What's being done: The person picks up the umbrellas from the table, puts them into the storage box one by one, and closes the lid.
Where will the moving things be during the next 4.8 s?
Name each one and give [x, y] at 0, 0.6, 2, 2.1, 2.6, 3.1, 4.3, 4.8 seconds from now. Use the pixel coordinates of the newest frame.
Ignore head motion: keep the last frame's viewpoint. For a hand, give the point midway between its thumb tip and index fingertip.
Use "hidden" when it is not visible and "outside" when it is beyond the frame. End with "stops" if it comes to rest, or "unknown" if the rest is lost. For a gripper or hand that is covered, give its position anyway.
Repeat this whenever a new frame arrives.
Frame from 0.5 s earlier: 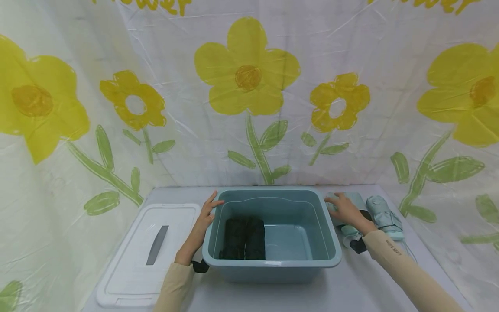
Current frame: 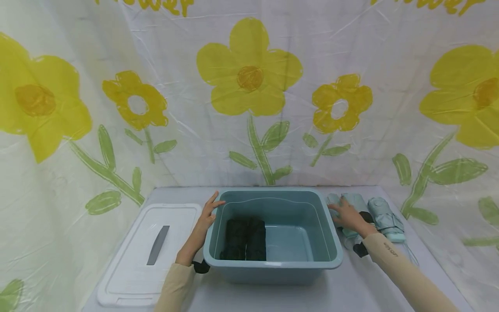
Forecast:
light blue folded umbrella: [339, 216] [339, 216] [338, 216] [337, 217] [339, 218] [339, 212] [340, 198] [333, 191]
right hand: [327, 213] [326, 216] [322, 207] [323, 208] [323, 207] [328, 198] [328, 178] [323, 170]

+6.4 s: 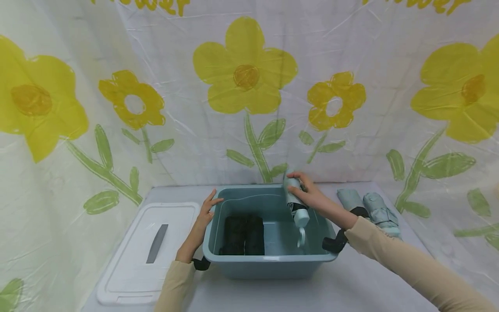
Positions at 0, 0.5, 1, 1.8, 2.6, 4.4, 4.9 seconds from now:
light blue folded umbrella: [296, 200] [289, 203] [286, 212] [277, 219] [274, 228] [269, 239] [269, 237]
right hand: [285, 181] [278, 186] [272, 194] [265, 204] [262, 215] [259, 229] [260, 225]

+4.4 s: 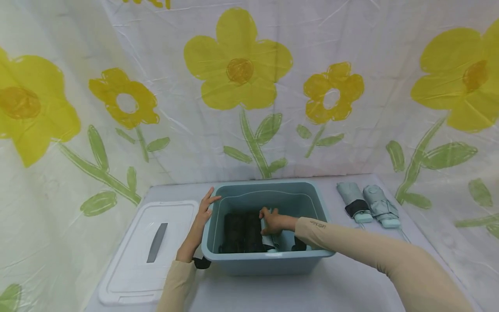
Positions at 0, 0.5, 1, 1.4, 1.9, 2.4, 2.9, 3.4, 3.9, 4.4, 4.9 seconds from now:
right hand: [258, 226] [259, 222] [261, 216] [266, 205] [284, 186] [310, 176] [324, 179] [331, 185] [336, 191] [340, 198] [339, 198]

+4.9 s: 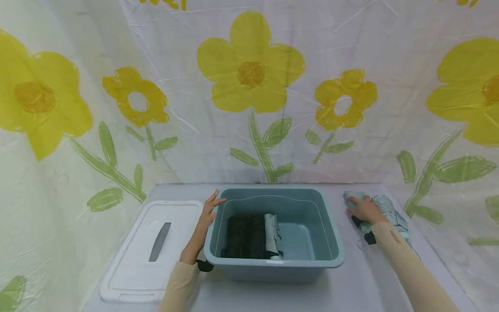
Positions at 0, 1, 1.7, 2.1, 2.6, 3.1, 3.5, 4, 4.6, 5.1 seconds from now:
light blue folded umbrella with black band: [358, 211] [357, 210] [355, 210] [353, 206] [347, 204] [343, 203] [338, 201] [340, 198] [338, 192] [325, 194]
right hand: [346, 206] [347, 207] [342, 201] [339, 191] [337, 185] [333, 183] [330, 180] [332, 175] [331, 168] [323, 168]

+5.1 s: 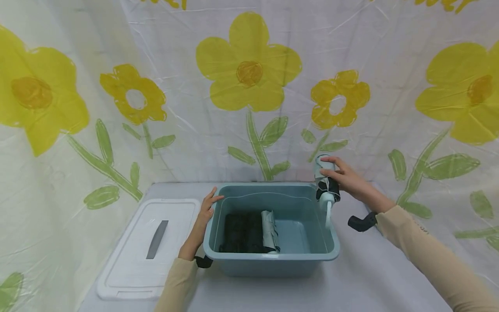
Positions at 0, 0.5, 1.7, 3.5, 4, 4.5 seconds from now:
light blue folded umbrella with black band: [327, 181] [314, 191] [294, 214] [285, 232] stops
right hand: [319, 165] [306, 174] [281, 200] [277, 221] [277, 217] [280, 205]

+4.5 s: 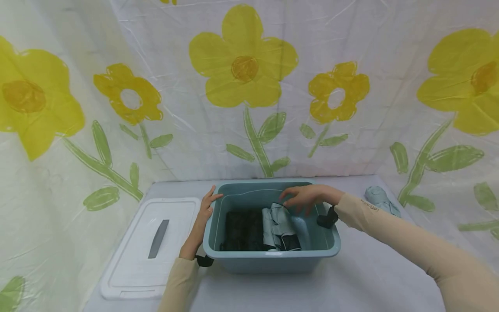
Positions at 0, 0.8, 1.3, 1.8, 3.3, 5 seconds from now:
light blue folded umbrella: [381, 202] [381, 202] [381, 202] [381, 202] [377, 208] [371, 201]
right hand: [279, 202] [305, 175] [329, 174] [346, 181] [371, 199] [362, 192]

